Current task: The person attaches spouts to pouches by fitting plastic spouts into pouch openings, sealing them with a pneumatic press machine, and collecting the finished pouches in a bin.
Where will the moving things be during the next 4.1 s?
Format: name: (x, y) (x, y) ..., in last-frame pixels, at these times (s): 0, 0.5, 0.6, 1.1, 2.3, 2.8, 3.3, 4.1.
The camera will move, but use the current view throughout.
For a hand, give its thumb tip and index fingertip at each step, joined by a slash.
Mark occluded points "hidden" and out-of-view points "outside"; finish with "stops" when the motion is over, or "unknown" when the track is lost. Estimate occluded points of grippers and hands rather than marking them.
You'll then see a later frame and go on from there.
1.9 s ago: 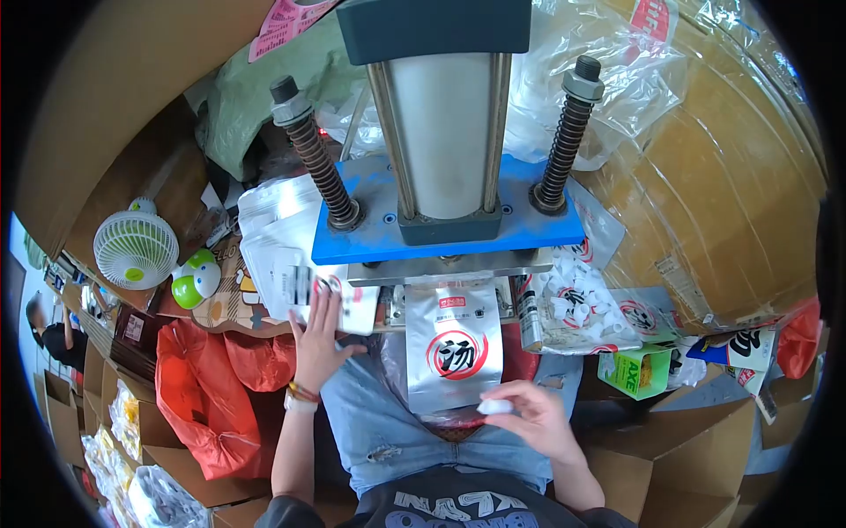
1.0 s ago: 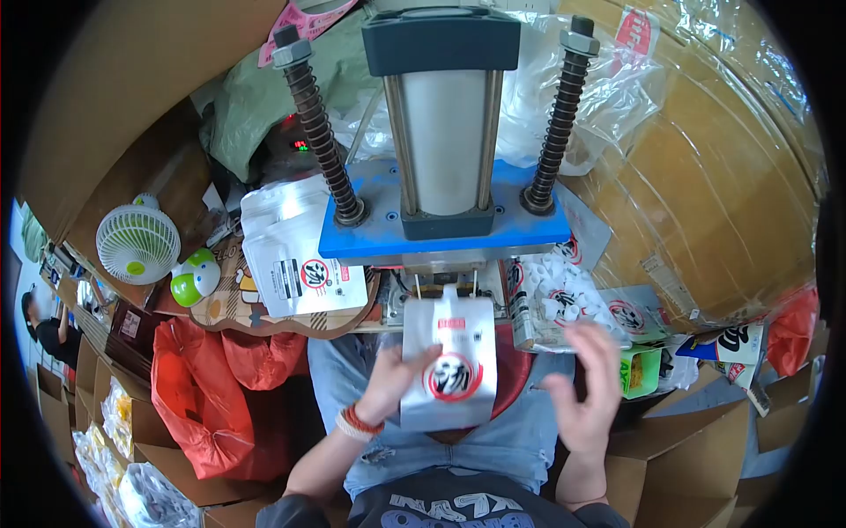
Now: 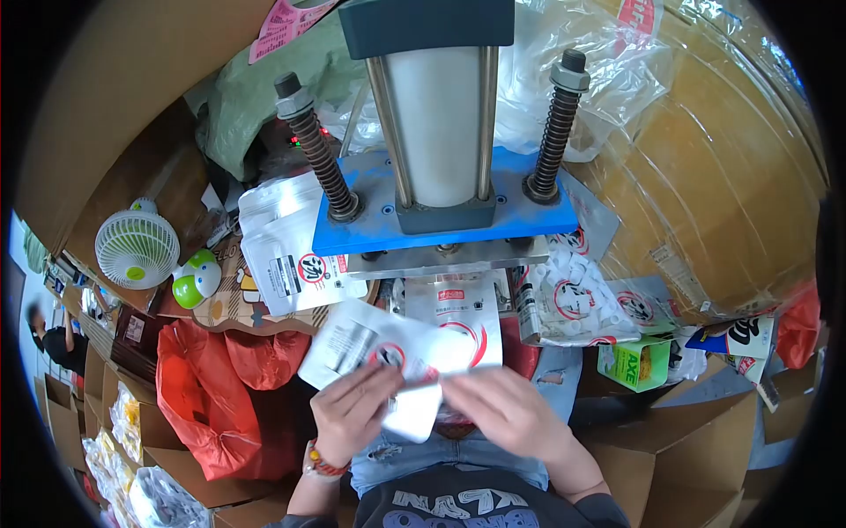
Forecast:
silver printed pouch: (386, 363) (449, 344) (450, 334) (450, 337) hidden hidden hidden hidden
silver printed pouch: (309, 272) (309, 272) (309, 272) (334, 311) (449, 331) (449, 331) hidden hidden
silver printed pouch: hidden hidden hidden hidden (310, 273) (358, 343) (453, 359) (454, 338)
silver printed pouch: hidden hidden hidden hidden hidden (309, 273) (309, 273) (331, 321)
white plastic spout: (438, 379) (446, 273) hidden hidden hidden hidden hidden hidden
white plastic spout: hidden hidden hidden hidden hidden (466, 375) (453, 288) hidden
left hand: (382, 399)/(394, 382) (436, 327)/(442, 321) (436, 316)/(441, 310) (341, 338)/(336, 311) (407, 316)/(370, 283) (338, 372)/(352, 352) (444, 357)/(447, 352) (326, 350)/(330, 333)
right hand: (465, 415)/(448, 394) (550, 344)/(580, 293) (557, 320)/(571, 298) (549, 346)/(552, 327) (549, 337)/(550, 328) (466, 397)/(475, 374) (523, 341)/(538, 302) (552, 316)/(553, 295)

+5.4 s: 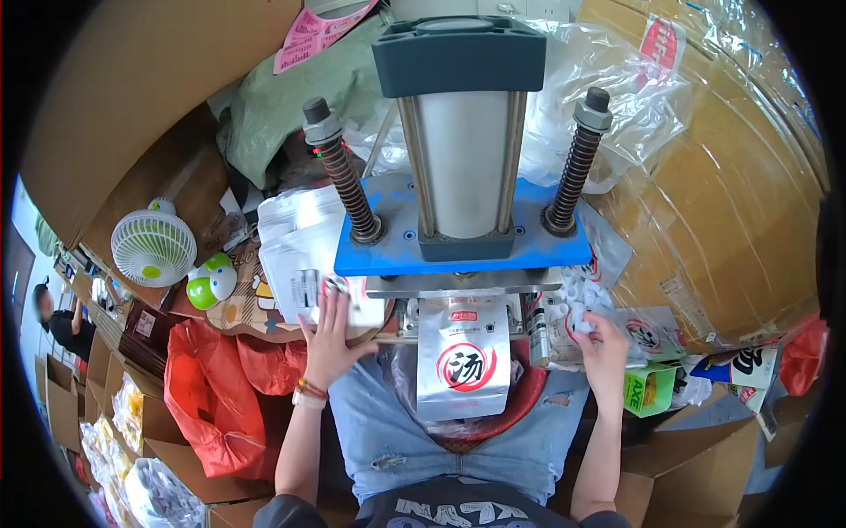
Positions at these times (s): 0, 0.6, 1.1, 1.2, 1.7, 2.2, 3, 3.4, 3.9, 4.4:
silver printed pouch: (332, 293) (425, 428) (465, 359) (467, 362) (469, 360) (469, 360) hidden hidden hidden hidden
silver printed pouch: hidden (328, 283) (328, 283) (328, 283) (345, 331) (453, 428) (470, 347) (470, 347) hidden hidden
silver printed pouch: hidden hidden hidden hidden (327, 282) (327, 282) (335, 293) (387, 358) (465, 372) (465, 358)
white plastic spout: (583, 325) (461, 451) hidden hidden hidden (469, 310) hidden hidden hidden hidden
white plastic spout: hidden hidden hidden hidden (574, 354) (474, 426) hidden hidden hidden hidden
white plastic spout: hidden hidden hidden hidden hidden hidden (563, 352) (453, 385) (465, 299) hidden
left hand: (368, 341)/(345, 300) (396, 432)/(414, 423) (449, 342)/(454, 337) (449, 340)/(453, 335) (340, 354)/(348, 340) (431, 429)/(436, 418) (368, 339)/(344, 300) (366, 386)/(383, 374) (449, 355)/(455, 358) (381, 334)/(346, 289)
right hand: (577, 339)/(583, 319) (483, 463)/(460, 460) (572, 326)/(581, 302) (562, 334)/(568, 313) (559, 367)/(576, 342) (474, 453)/(476, 419) (557, 363)/(559, 346) (474, 408)/(472, 385) (568, 357)/(573, 333) (561, 369)/(564, 352)

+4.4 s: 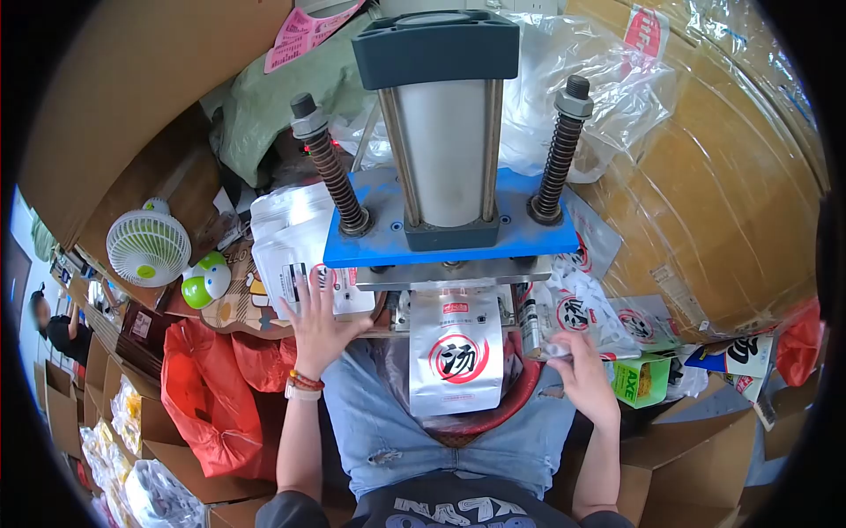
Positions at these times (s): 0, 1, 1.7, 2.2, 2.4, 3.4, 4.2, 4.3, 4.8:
silver printed pouch: (320, 281) (468, 402) (468, 347) (470, 327) (470, 327) hidden hidden hidden hidden
silver printed pouch: hidden (321, 275) (321, 275) (338, 326) (382, 355) (457, 351) hidden hidden hidden
silver printed pouch: hidden hidden hidden (328, 280) (328, 280) (329, 285) (458, 381) (460, 377) (455, 350)
white plastic spout: (559, 348) (486, 405) hidden hidden hidden hidden hidden hidden hidden
white plastic spout: hidden hidden hidden (553, 352) (431, 379) hidden hidden hidden hidden
white plastic spout: hidden hidden hidden hidden hidden hidden (463, 341) (463, 315) hidden
left hand: (373, 328)/(338, 284) (410, 420)/(438, 402) (437, 329)/(441, 324) (331, 356)/(337, 338) (357, 390)/(375, 374) (373, 334)/(348, 290) (438, 394)/(435, 394) (441, 365)/(441, 370) (379, 305)/(362, 287)
right hand: (553, 360)/(555, 342) (498, 438)/(492, 417) (548, 315)/(538, 294) (539, 369)/(563, 345) (461, 401)/(448, 389) (556, 321)/(559, 308) (470, 393)/(487, 347) (516, 357)/(536, 318) (558, 326)/(562, 305)

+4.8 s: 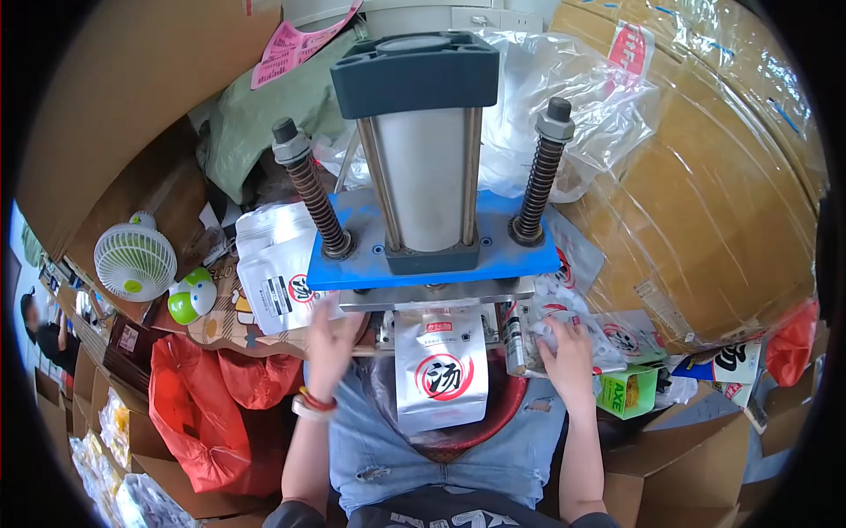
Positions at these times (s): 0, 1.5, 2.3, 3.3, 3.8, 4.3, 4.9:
silver printed pouch: hidden (325, 317) (443, 385) (439, 369) hidden hidden hidden
silver printed pouch: hidden hidden (300, 297) (332, 345) (447, 400) (440, 369) (443, 367)
silver printed pouch: hidden hidden hidden (302, 294) (302, 294) (302, 294) (356, 369)
white plastic spout: hidden (539, 365) (443, 345) hidden hidden hidden hidden
white plastic spout: hidden hidden hidden (544, 382) (448, 371) hidden hidden
left hand: (363, 325)/(346, 306) (366, 352)/(347, 315) (422, 417)/(427, 411) (329, 371)/(335, 354) (418, 415)/(422, 407) (412, 343)/(412, 337) (339, 398)/(356, 378)
right hand: (542, 342)/(546, 322) (539, 369)/(541, 361) (458, 423)/(466, 376) (522, 396)/(542, 369) (458, 425)/(468, 383) (549, 358)/(551, 352) (471, 411)/(456, 401)

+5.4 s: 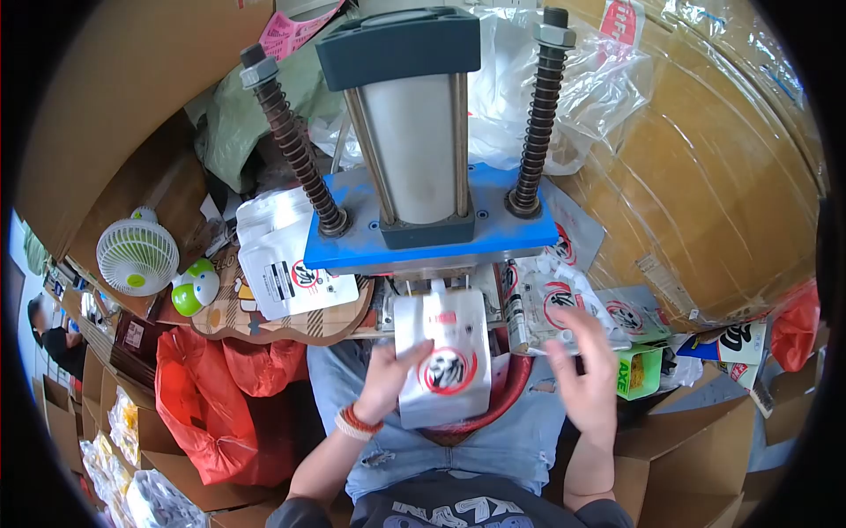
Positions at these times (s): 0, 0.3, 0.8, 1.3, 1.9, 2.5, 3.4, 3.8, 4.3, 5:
silver printed pouch: (303, 276) (303, 276) (336, 339) (439, 366) (441, 333) (441, 333) hidden hidden hidden hidden
silver printed pouch: hidden hidden (300, 276) (300, 276) (300, 276) (378, 370) (441, 347) (441, 347) (441, 347) hidden
silver printed pouch: hidden hidden hidden hidden hidden (299, 274) (299, 274) (326, 326) (362, 351) (444, 382)
white plastic spout: hidden hidden (527, 361) (444, 347) hidden hidden hidden hidden hidden hidden
white plastic spout: hidden hidden hidden hidden hidden (424, 391) hidden hidden (455, 346) hidden
white plastic spout: hidden hidden hidden hidden hidden hidden hidden (560, 304) (499, 373) (447, 336)
left hand: (428, 347)/(432, 340) (418, 331)/(418, 326) (326, 364)/(335, 345) (423, 403)/(427, 401) (359, 305)/(337, 282) (361, 404)/(377, 386) (377, 311)/(362, 289) (322, 354)/(325, 339) (355, 389)/(366, 371) (429, 391)/(431, 388)
right hand: (543, 345)/(553, 311) (544, 350)/(549, 330) (510, 376)/(529, 353) (461, 399)/(467, 351) (540, 309)/(546, 292) (442, 428)/(435, 406) (540, 308)/(541, 286) (552, 323)/(564, 299) (497, 394)/(504, 360) (475, 392)/(476, 348)

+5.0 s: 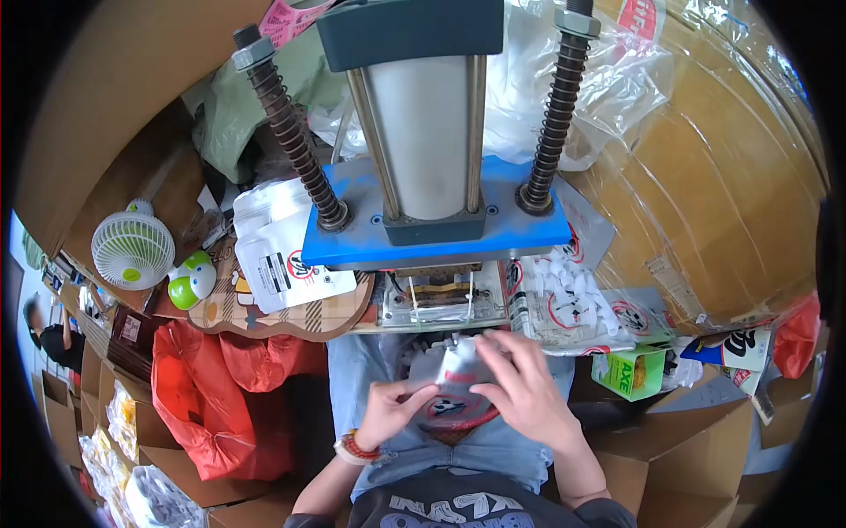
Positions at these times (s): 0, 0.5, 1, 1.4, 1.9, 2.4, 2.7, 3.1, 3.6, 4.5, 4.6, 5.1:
silver printed pouch: (447, 383) (446, 346) (450, 351) (450, 351) hidden hidden hidden hidden hidden hidden hidden hidden
silver printed pouch: (299, 268) (299, 268) (299, 268) (313, 280) (336, 317) (357, 368) (405, 391) (442, 347) (445, 346) hidden hidden hidden
silver printed pouch: hidden hidden hidden hidden (310, 275) (310, 275) (310, 275) (310, 275) (328, 308) (442, 347) stops
silver printed pouch: hidden hidden hidden hidden hidden hidden hidden hidden hidden (312, 279) (312, 279) (327, 320)
white plastic spout: (457, 345) (453, 316) (451, 304) (450, 299) hidden hidden hidden hidden hidden hidden hidden hidden
white plastic spout: hidden hidden hidden hidden hidden (547, 358) (453, 399) hidden hidden hidden hidden hidden
left hand: (431, 390)/(433, 388) (422, 327)/(428, 326) (317, 251)/(296, 220) (338, 268)/(316, 228) (347, 341)/(347, 319) (343, 393)/(355, 371) (389, 411)/(402, 394) (430, 338)/(434, 333) (341, 335)/(323, 304) (429, 346)/(436, 343) (430, 337)/(436, 334) (328, 345)/(328, 322)
right hand: (480, 394)/(482, 350) (442, 388)/(447, 367) (477, 400)/(473, 385) (557, 307)/(576, 279) (556, 307)/(567, 282) (539, 366)/(543, 340) (472, 422)/(454, 393) (566, 320)/(571, 296) (552, 347)/(553, 332) (552, 334)/(572, 296) (563, 319)/(575, 304) (569, 328)/(570, 313)

